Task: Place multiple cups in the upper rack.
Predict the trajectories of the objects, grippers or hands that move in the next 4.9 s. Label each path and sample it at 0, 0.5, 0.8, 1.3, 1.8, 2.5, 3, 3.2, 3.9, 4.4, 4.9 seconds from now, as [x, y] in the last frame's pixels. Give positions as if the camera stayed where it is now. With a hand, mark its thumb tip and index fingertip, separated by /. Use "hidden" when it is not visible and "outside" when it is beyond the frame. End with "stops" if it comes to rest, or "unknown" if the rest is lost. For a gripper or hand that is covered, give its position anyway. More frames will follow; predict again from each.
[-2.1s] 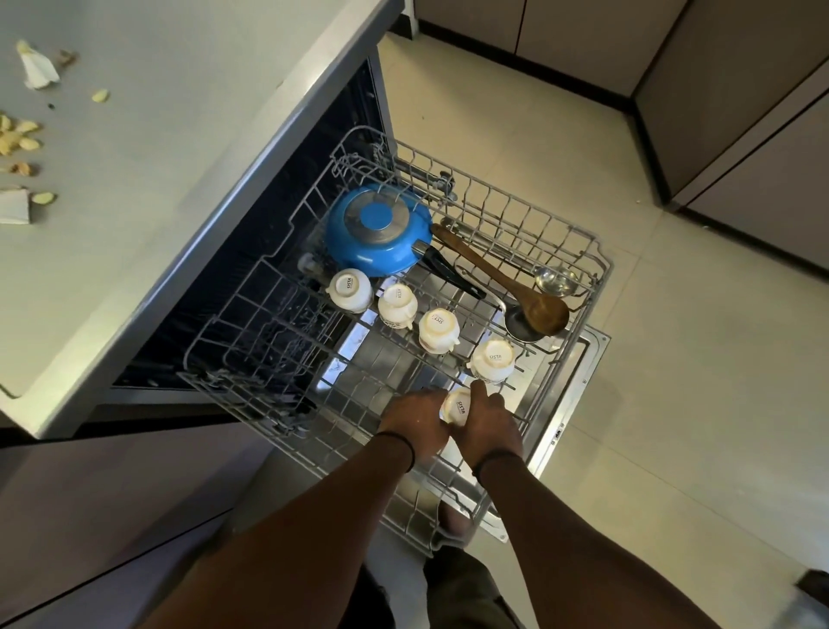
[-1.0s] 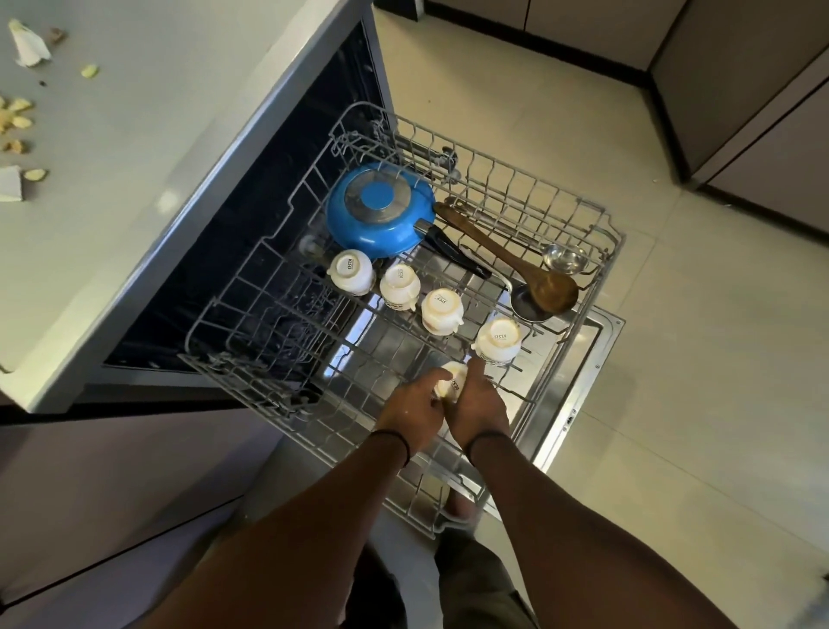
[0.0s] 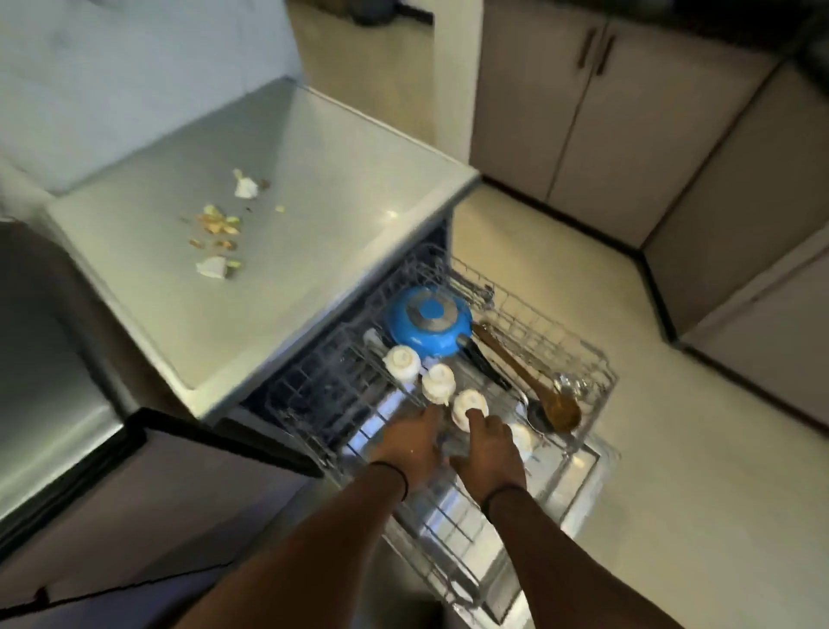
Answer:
white teacup with orange pattern: hidden outside outside outside outside outside [12, 215] [229, 186] [438, 400] [417, 426] [423, 431]
left hand: [435, 441]/[436, 406] outside outside outside outside outside outside outside/[35, 191] [399, 403]/[418, 399] [401, 418]/[408, 416] [404, 431]/[407, 418]
right hand: [449, 458]/[467, 419] [6, 385]/outside outside outside outside outside outside outside/[69, 204] [406, 404]/[424, 385] [408, 411]/[420, 392] [413, 430]/[422, 396]

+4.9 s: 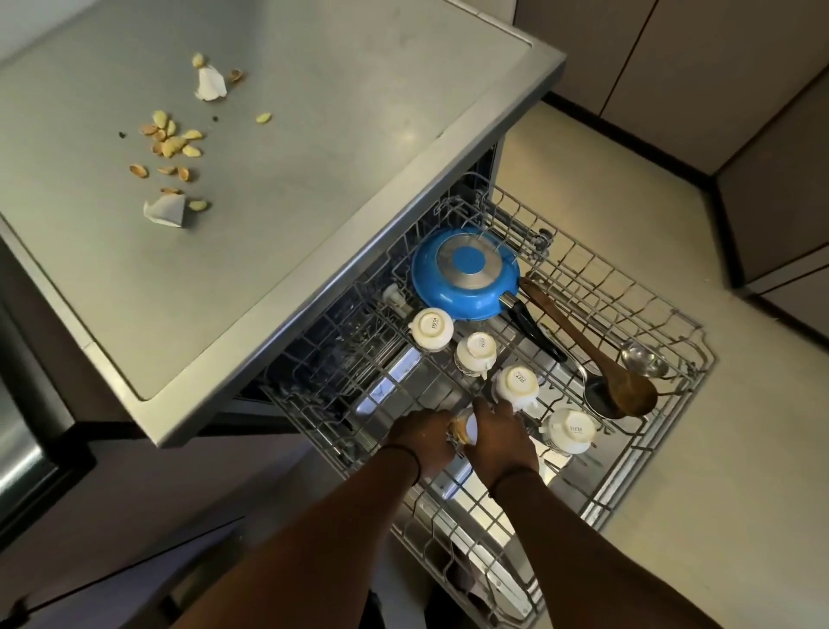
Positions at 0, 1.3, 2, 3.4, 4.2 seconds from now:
left hand: [453, 445]/[456, 426] outside outside outside outside
right hand: [463, 442]/[474, 400] outside outside outside outside

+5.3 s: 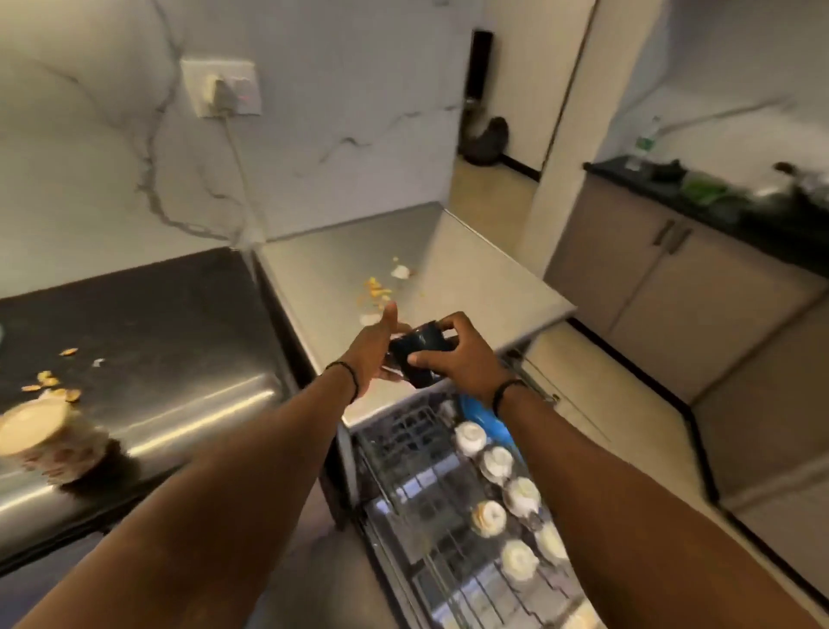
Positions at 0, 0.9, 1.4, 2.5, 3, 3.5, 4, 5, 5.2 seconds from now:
dark blue cup: [420, 353] [514, 501] [484, 492] [480, 491] [482, 481] [479, 488] stops
left hand: [393, 300]/[415, 334] [473, 499]/[476, 510] [466, 494]/[477, 493] [470, 492]/[476, 497] [476, 479]/[475, 496] [477, 484]/[461, 478] [488, 479]/[483, 461] [68, 439]/[45, 421] outside
right hand: [409, 360]/[433, 331] [506, 503]/[536, 493] [478, 483]/[505, 469] [477, 496]/[498, 481] [486, 482]/[501, 469] [483, 496]/[499, 478] [502, 507]/[506, 484] [144, 472]/[158, 410] [70, 454]/[86, 397]

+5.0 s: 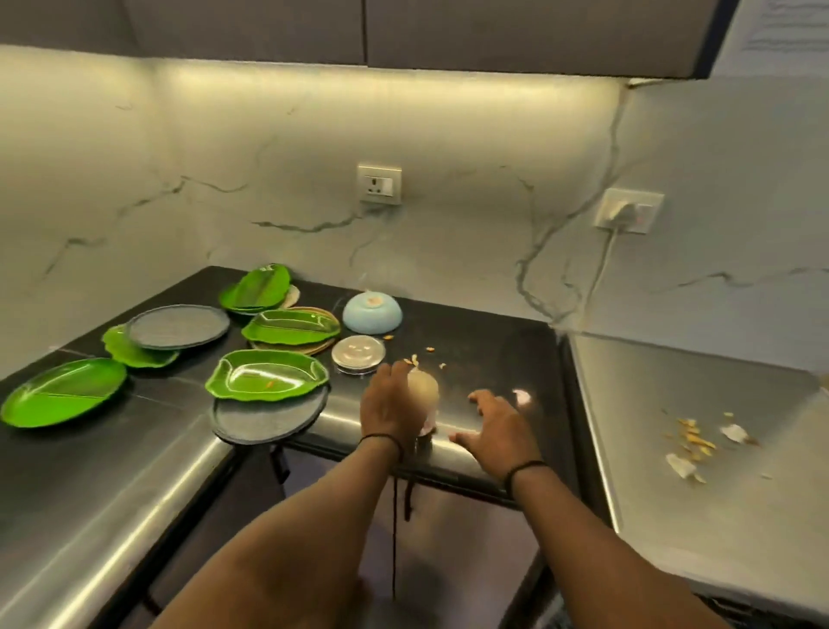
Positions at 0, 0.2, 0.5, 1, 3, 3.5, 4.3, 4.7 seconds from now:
round steel dish with smiley face: [359, 353] [359, 353] [359, 353] [350, 349] [689, 625] [673, 619] outside outside
left hand: [418, 390]/[410, 373] [373, 370]/[363, 360] [349, 355]/[334, 354] [339, 346]/[334, 366] [670, 606]/[651, 617] [645, 613]/[637, 611] outside [618, 428]/[618, 443]
right hand: [446, 438]/[466, 401] [410, 400]/[428, 369] [387, 344]/[400, 334] [362, 352]/[362, 353] outside outside outside [695, 470]/[702, 494]

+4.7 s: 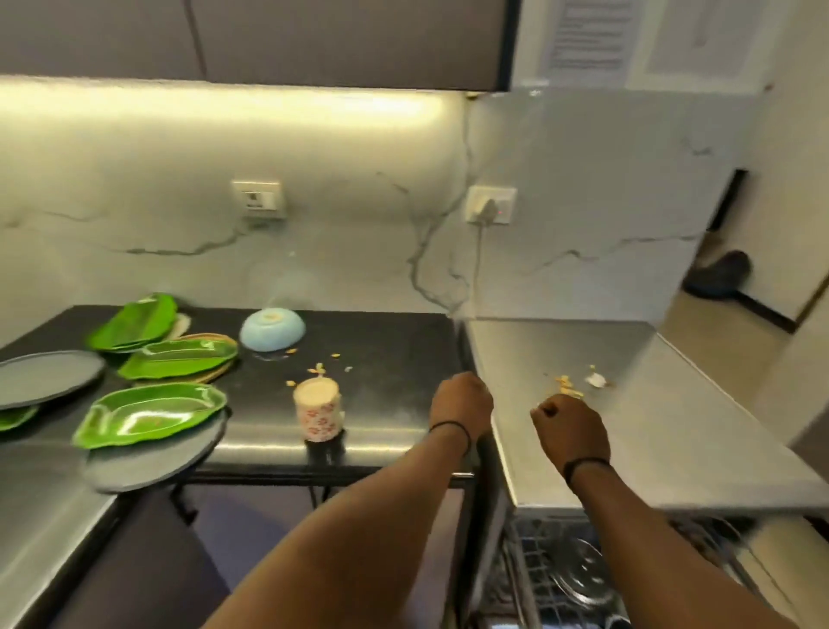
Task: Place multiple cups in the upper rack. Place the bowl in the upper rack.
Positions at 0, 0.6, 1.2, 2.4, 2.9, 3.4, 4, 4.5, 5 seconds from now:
floral patterned cream mug: [319, 409] [299, 413] [483, 369] outside outside outside stops
light blue bowl: [272, 329] [272, 329] [272, 329] [272, 329] [272, 329] [272, 329] [272, 329] [253, 339] [257, 326]
left hand: [476, 391]/[480, 405] [260, 374]/[272, 403] [463, 335]/[457, 367] outside outside outside [317, 350]/[316, 357] [225, 322]/[207, 341] [240, 304]/[216, 309]
right hand: [538, 411]/[544, 430] [271, 420]/[289, 380] [455, 376]/[486, 346] outside outside outside [344, 359]/[346, 359] [254, 319]/[267, 327] [261, 303]/[269, 318]

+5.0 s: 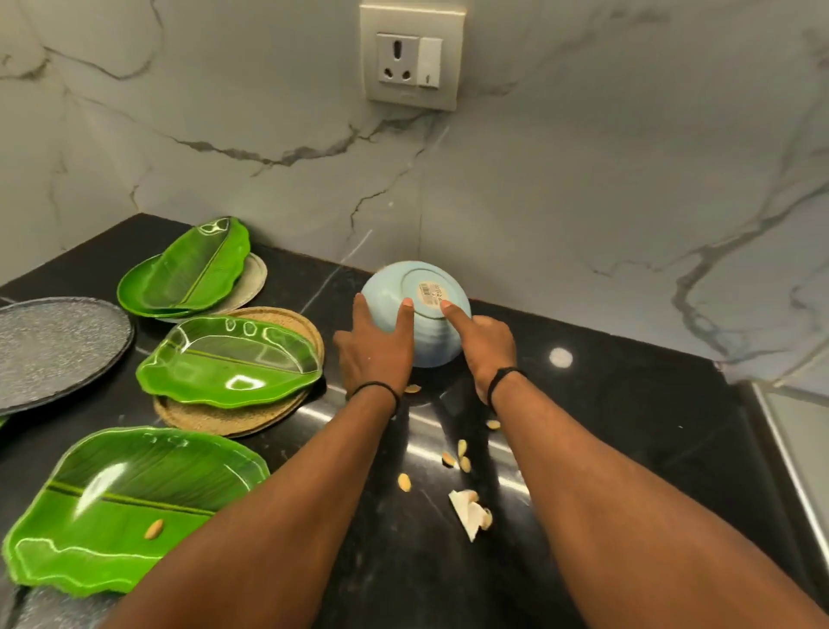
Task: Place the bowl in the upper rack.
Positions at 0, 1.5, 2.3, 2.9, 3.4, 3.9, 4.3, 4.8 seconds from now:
light blue bowl: [416, 311] outside outside outside outside outside outside outside
left hand: [407, 299]/[362, 290] outside outside outside outside outside unknown
right hand: [443, 301]/[446, 327] outside outside outside outside outside unknown

